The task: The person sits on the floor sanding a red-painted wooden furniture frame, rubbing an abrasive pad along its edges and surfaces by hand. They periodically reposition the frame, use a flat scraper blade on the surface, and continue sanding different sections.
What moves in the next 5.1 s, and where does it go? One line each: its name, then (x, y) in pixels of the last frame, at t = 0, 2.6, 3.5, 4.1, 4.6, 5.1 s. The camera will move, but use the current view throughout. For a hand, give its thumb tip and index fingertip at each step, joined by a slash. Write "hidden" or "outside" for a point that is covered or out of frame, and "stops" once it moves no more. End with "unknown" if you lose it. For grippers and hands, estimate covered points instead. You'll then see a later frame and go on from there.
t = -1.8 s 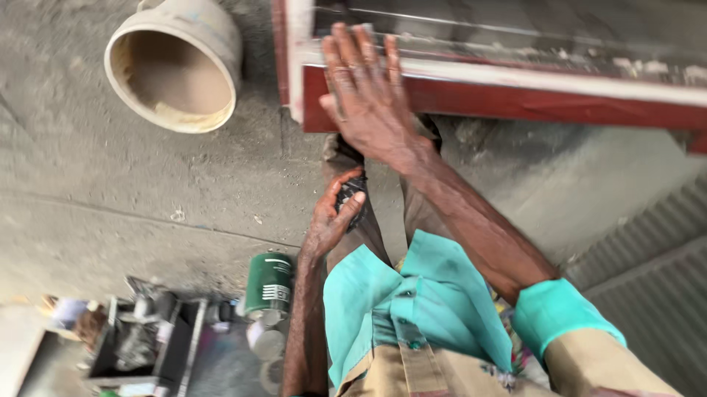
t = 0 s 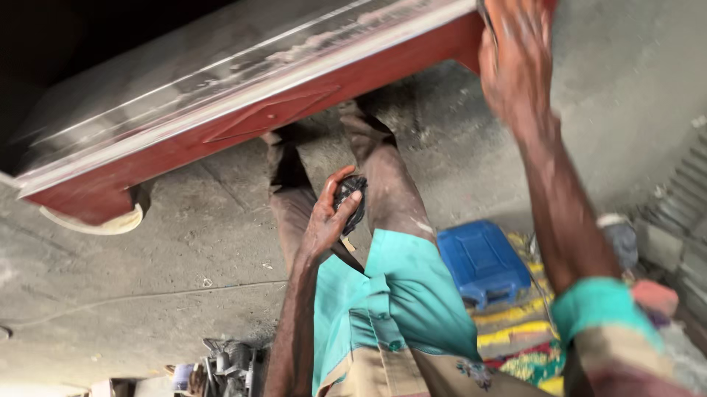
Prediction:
dark crumpled rag: (350, 201) hidden (289, 58) (271, 60) (400, 16) hidden
black sandpaper sheet: (485, 18) (218, 248) (233, 254) (239, 261) (256, 264) (267, 274)
left hand: (358, 195)/(354, 173) (213, 262)/(229, 242) (229, 265)/(243, 252) (236, 271)/(245, 260) (253, 273)/(263, 266) (265, 280)/(276, 276)

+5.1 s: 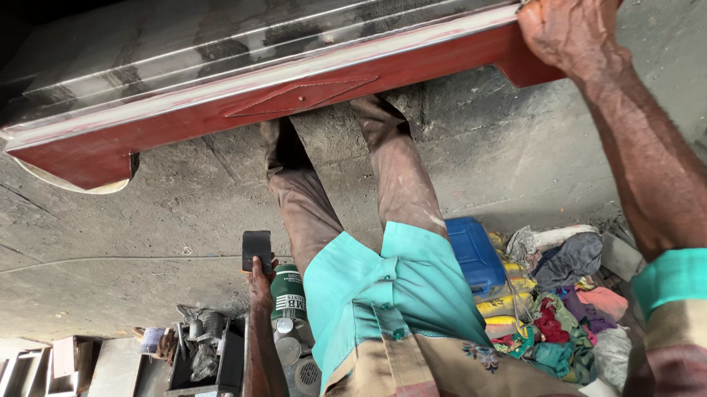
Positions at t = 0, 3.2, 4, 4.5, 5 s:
dark crumpled rag: hidden hidden hidden (173, 89) (357, 49)
black sandpaper sheet: (256, 250) (277, 239) (292, 240) (276, 250) (267, 247)
left hand: (254, 256)/(265, 253) (275, 248)/(286, 245) (291, 249)/(301, 243) (276, 260)/(288, 253) (267, 256)/(278, 250)
right hand: (555, 11)/(554, 26) (549, 39)/(558, 36) (292, 51)/(285, 37) (157, 79)/(160, 69) (231, 66)/(225, 53)

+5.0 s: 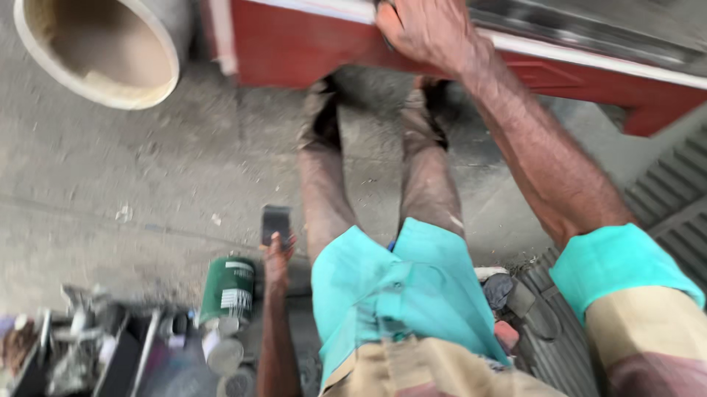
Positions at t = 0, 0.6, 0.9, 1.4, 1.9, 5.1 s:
dark crumpled rag: (500, 59) (609, 90) (630, 79) (414, 163) hidden (273, 286)
black sandpaper sheet: (276, 225) (285, 225) (294, 225) (358, 157) (247, 171) (258, 269)
left hand: (276, 234)/(285, 231) (286, 233)/(290, 230) (295, 233)/(299, 229) (349, 179)/(351, 161) (246, 197)/(251, 175) (249, 274)/(267, 274)
right hand: (417, 21)/(411, 7) (610, 101)/(614, 96) (640, 93)/(641, 84) (420, 131)/(406, 139) (258, 162)/(250, 145) unknown

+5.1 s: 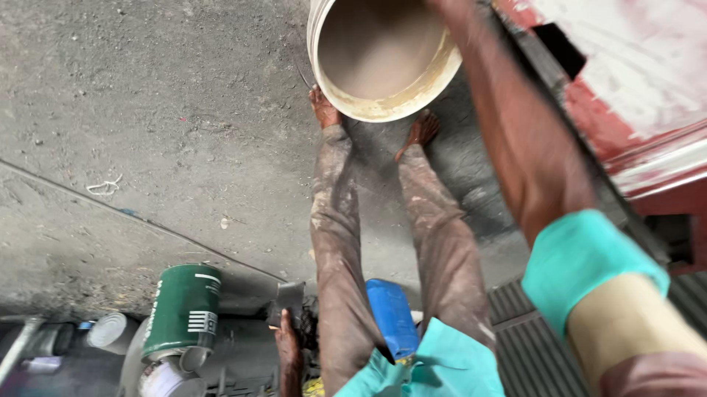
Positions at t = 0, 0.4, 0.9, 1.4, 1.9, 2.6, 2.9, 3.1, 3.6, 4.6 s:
white plastic bucket: hidden (386, 43) (417, 132) (441, 239) (507, 285) (555, 255) (570, 240) (573, 233) stops
dark crumpled rag: (306, 326) (283, 306) (220, 304) (215, 270) (379, 280) (511, 304) (523, 320) (534, 317) (550, 294) (528, 292)
black sandpaper sheet: (287, 302) (262, 278) (209, 270) (222, 234) (399, 253) (523, 281) (529, 301) (541, 298) (560, 277) (534, 274)
left hand: (282, 309)/(292, 309) (257, 287)/(269, 287) (204, 272)/(215, 268) (238, 224)/(228, 221) (408, 254)/(391, 255) (527, 293)/(509, 288) (534, 310)/(518, 303) (545, 305)/(530, 301) (563, 284)/(546, 284) (537, 279)/(522, 283)

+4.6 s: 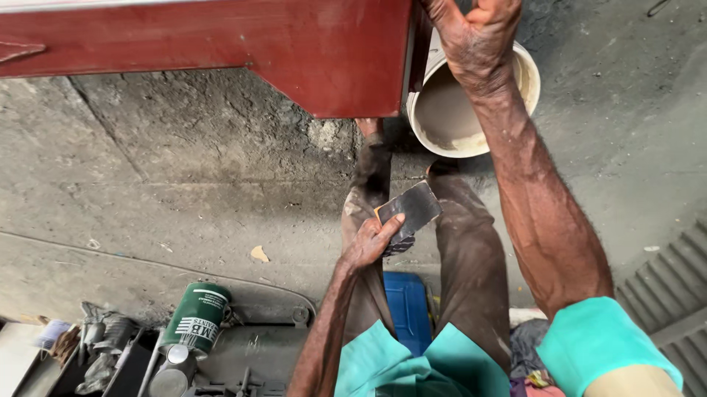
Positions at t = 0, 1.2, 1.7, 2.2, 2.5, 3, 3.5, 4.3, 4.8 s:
dark crumpled rag: (400, 244) (440, 231) (441, 232) (449, 220) (464, 195) (457, 113) (465, 129) (346, 73) (450, 199)
black sandpaper sheet: (408, 210) (444, 196) (447, 198) (457, 184) (485, 162) (469, 106) (483, 117) (466, 139) (415, 74)
left hand: (399, 219)/(395, 232) (436, 207)/(433, 226) (438, 205)/(430, 227) (448, 190)/(447, 196) (474, 165)/(464, 177) (476, 95)/(457, 89) (481, 123)/(468, 112) (378, 126)/(404, 109) (478, 163)/(474, 153)

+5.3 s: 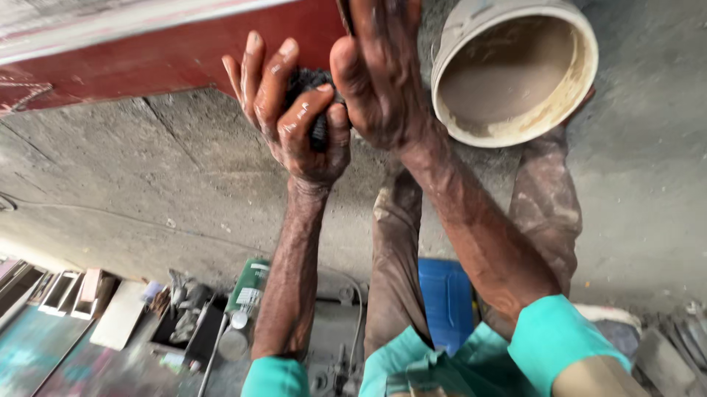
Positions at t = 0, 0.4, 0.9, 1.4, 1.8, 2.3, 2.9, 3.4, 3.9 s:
dark crumpled rag: (312, 105) (311, 102) (314, 105) (312, 106) (305, 108) (306, 107) (296, 100) (310, 106) (292, 101)
black sandpaper sheet: (346, 18) (341, 18) (355, 60) (372, 128) (341, 73) (352, 100) (333, 71) (370, 129) (322, 66)
left hand: (339, 105)/(320, 89) (325, 110)/(306, 89) (320, 118)/(302, 95) (316, 121)/(297, 98) (306, 127)/(288, 96) (301, 124)/(284, 96) (301, 124)/(285, 95) (302, 125)/(287, 95) (297, 124)/(277, 97)
right hand: (354, 107)/(359, 58) (341, 94)/(355, 15) (355, 142)/(373, 81) (357, 162)/(374, 82) (346, 151)/(354, 67) (335, 155)/(358, 70) (334, 142)/(357, 49) (339, 161)/(366, 65) (324, 144)/(350, 56)

